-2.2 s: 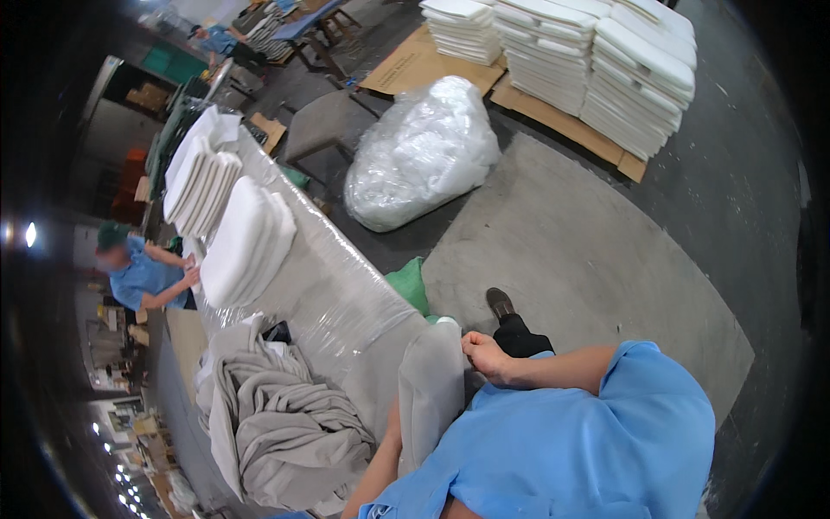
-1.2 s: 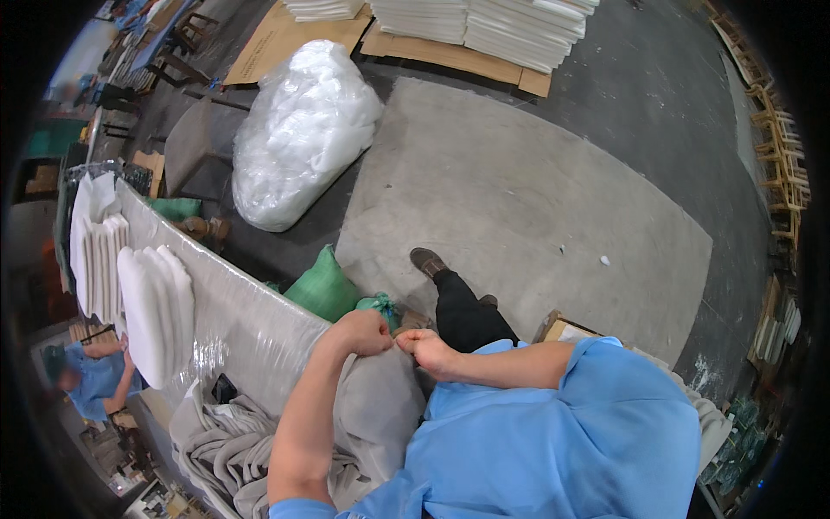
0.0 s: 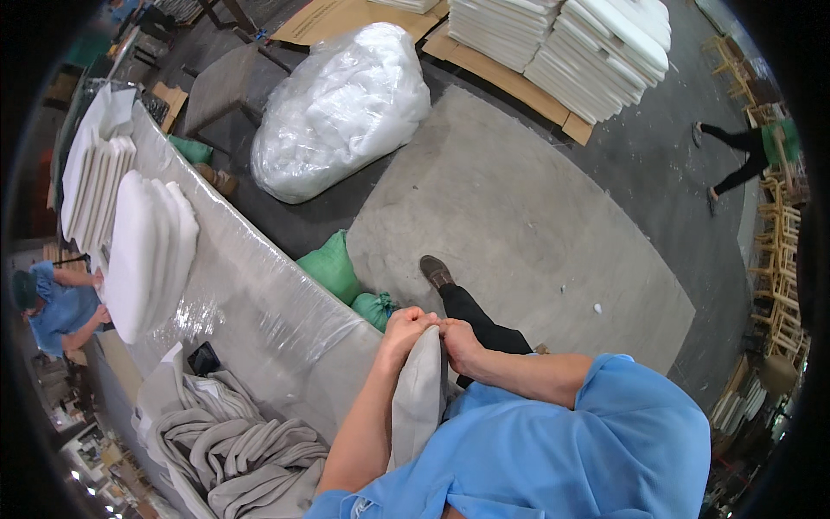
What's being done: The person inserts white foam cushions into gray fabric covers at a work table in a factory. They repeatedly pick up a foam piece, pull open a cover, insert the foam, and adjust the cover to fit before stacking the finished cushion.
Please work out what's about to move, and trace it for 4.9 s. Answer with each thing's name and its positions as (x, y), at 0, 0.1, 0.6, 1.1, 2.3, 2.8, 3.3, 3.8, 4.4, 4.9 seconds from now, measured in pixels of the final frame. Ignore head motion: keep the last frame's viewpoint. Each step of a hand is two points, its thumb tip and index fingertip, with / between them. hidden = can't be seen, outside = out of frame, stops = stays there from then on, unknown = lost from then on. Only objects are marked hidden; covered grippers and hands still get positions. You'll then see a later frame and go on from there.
gray fabric-covered foam cushion: (418, 396) (422, 394) (445, 381) (459, 381) (398, 400) (418, 395) (416, 404) (419, 410) (366, 420) (353, 472)
left hand: (434, 314)/(428, 327) (432, 314)/(425, 326) (439, 307)/(432, 319) (438, 315)/(433, 322) (367, 411)/(366, 404) (397, 423)/(402, 421) (382, 430)/(393, 430) (393, 437)/(399, 445) (380, 469)/(374, 460) (347, 504)/(354, 475)
right hand: (431, 323)/(430, 329) (428, 325)/(427, 331) (438, 312)/(426, 321) (438, 324)/(429, 332) (349, 373)/(355, 370) (362, 368)/(362, 342) (349, 372)/(352, 358) (348, 373)/(352, 357) (320, 339)/(323, 308) (407, 437)/(343, 450)

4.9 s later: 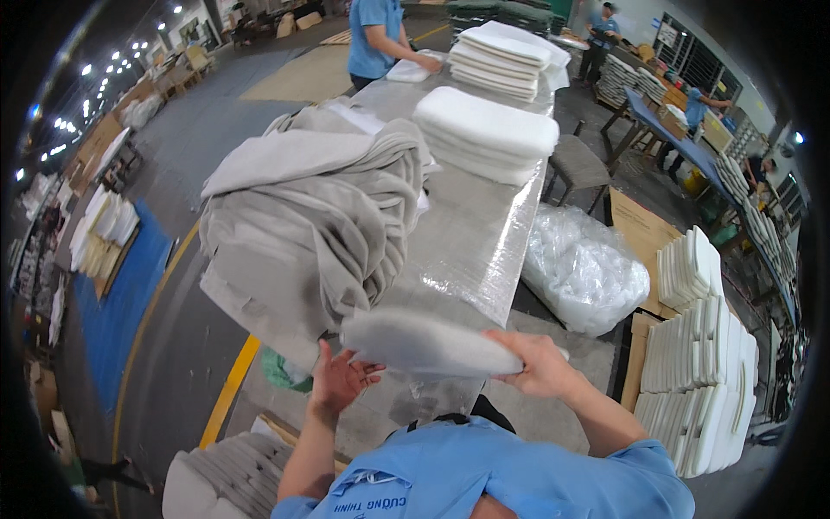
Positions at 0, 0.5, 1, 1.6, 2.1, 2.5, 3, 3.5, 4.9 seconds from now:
gray fabric-covered foam cushion: (434, 346) (437, 392) (434, 400) (445, 388) (440, 397) (444, 404) (430, 370) (453, 343) (462, 313)
left hand: (325, 340)/(369, 346) (379, 376)/(374, 375) (372, 372)/(371, 372) (356, 413)/(339, 408) (360, 406)/(352, 421) (354, 404)/(358, 420) (331, 374)/(324, 371) (399, 401)/(387, 372) (430, 339)/(409, 271)
right hand: (500, 380)/(486, 334) (443, 378)/(430, 359) (427, 349)/(432, 346) (510, 316)/(522, 319) (505, 341)/(524, 346) (502, 334)/(516, 349) (507, 290)/(503, 309) (557, 257)/(520, 259) (479, 210)/(464, 215)

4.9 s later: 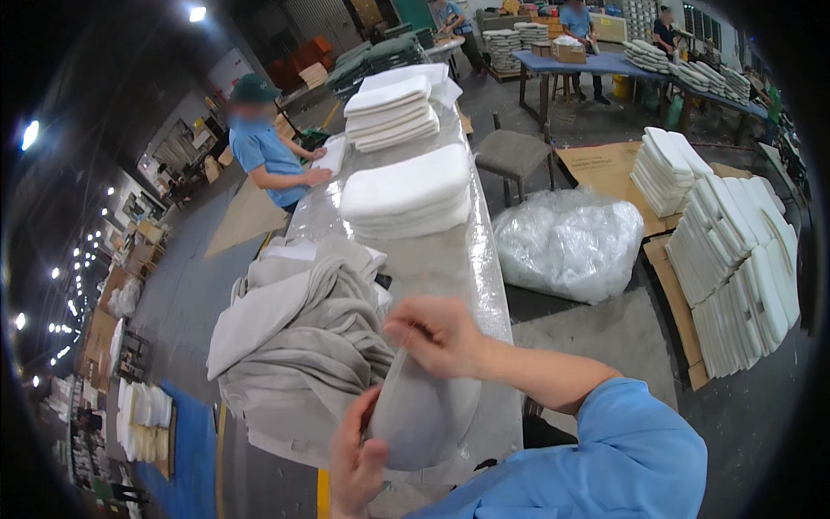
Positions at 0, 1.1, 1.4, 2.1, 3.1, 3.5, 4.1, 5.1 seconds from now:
gray fabric-covered foam cushion: (425, 409) (414, 461) (396, 480) (455, 405) (479, 415) (477, 398) (469, 386) (469, 390)
left hand: (402, 443)/(373, 391) outside/(356, 495) outside (428, 483)/(453, 483) (427, 327)/(432, 327) (430, 323)/(436, 321) (431, 334)/(434, 329) (429, 319)/(432, 316)
right hand: (392, 324)/(391, 325) (445, 380)/(440, 385) (435, 378)/(432, 393) (440, 306)/(422, 301) (436, 310)/(434, 313) (443, 308)/(440, 314) (443, 319)/(443, 322) (440, 309)/(438, 311)

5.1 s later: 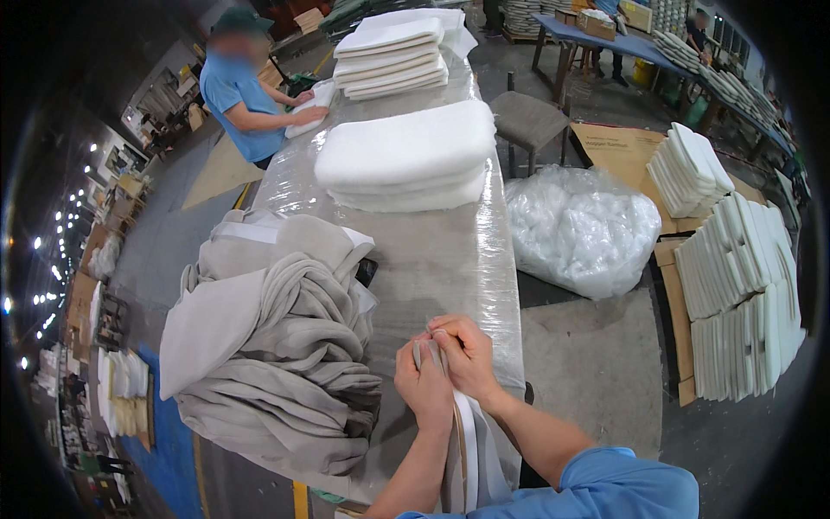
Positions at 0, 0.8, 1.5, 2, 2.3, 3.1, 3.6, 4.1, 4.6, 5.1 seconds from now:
gray fabric-covered foam cushion: (469, 441) (458, 410) (455, 415) (459, 428) (476, 418) (468, 425) (485, 452) (488, 469) (496, 467) (500, 460)
left hand: (423, 344)/(426, 337) (362, 332)/(395, 319) (407, 276)/(411, 256) (433, 345)/(429, 326) (415, 398)/(441, 382) (388, 501)/(398, 470) (391, 463)/(396, 449) (370, 487)/(398, 488) (436, 461)/(419, 443) (487, 420)/(484, 416)
right hand: (439, 333)/(436, 334) (463, 271)/(441, 283) (435, 292)/(426, 269) (437, 339)/(432, 327) (460, 313)/(459, 305) (505, 274)/(496, 284) (574, 411)/(569, 403) (584, 415)/(572, 422) (525, 414)/(532, 403) (507, 429)/(513, 411)

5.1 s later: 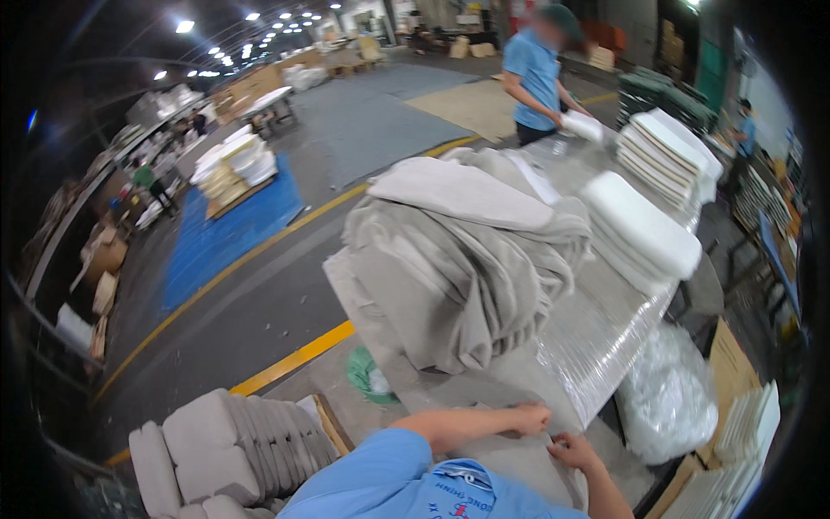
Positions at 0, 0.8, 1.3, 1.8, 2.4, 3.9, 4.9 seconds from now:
gray fabric-covered foam cushion: (516, 467) (541, 458) (540, 439) (505, 435) (511, 423) (198, 441) (176, 439)
left hand: (544, 430)/(543, 427) (547, 437)/(544, 427) (535, 414)/(530, 412) (463, 412)/(468, 414) (458, 425)/(462, 413) outside (179, 471)/(173, 474)
right hand: (547, 448)/(556, 443) (587, 436)/(588, 438) (576, 431)/(579, 436) (586, 451)/(593, 432) (552, 445)/(557, 412) (187, 424)/(188, 407) (199, 437)/(202, 423)

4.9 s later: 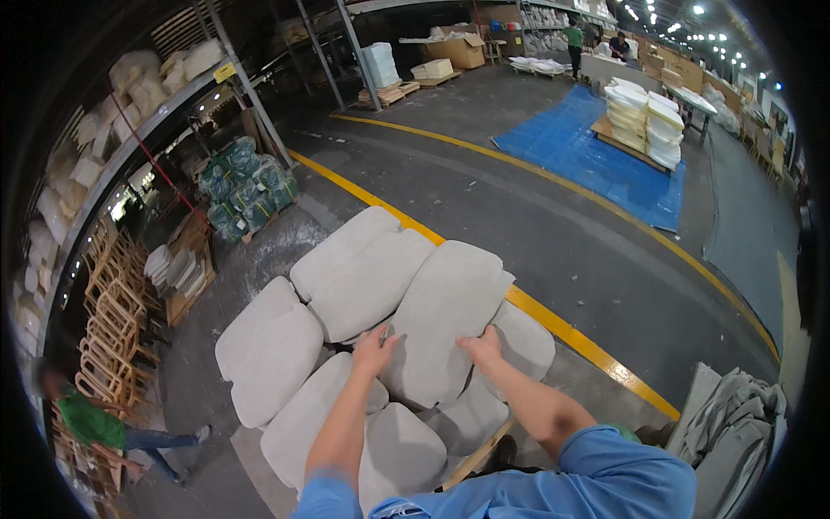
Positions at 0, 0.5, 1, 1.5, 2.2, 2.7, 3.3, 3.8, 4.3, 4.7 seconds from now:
gray fabric-covered foam cushion: (444, 319) (420, 339) (413, 332) (526, 400) stops
left hand: (398, 336)/(381, 321) (362, 397)/(343, 376) (376, 394)/(367, 375) (361, 376)/(355, 362) unknown
right hand: (460, 336)/(476, 326) (410, 379)/(412, 380) (409, 368)/(415, 367) (518, 445)/(523, 434) outside outside outside unknown

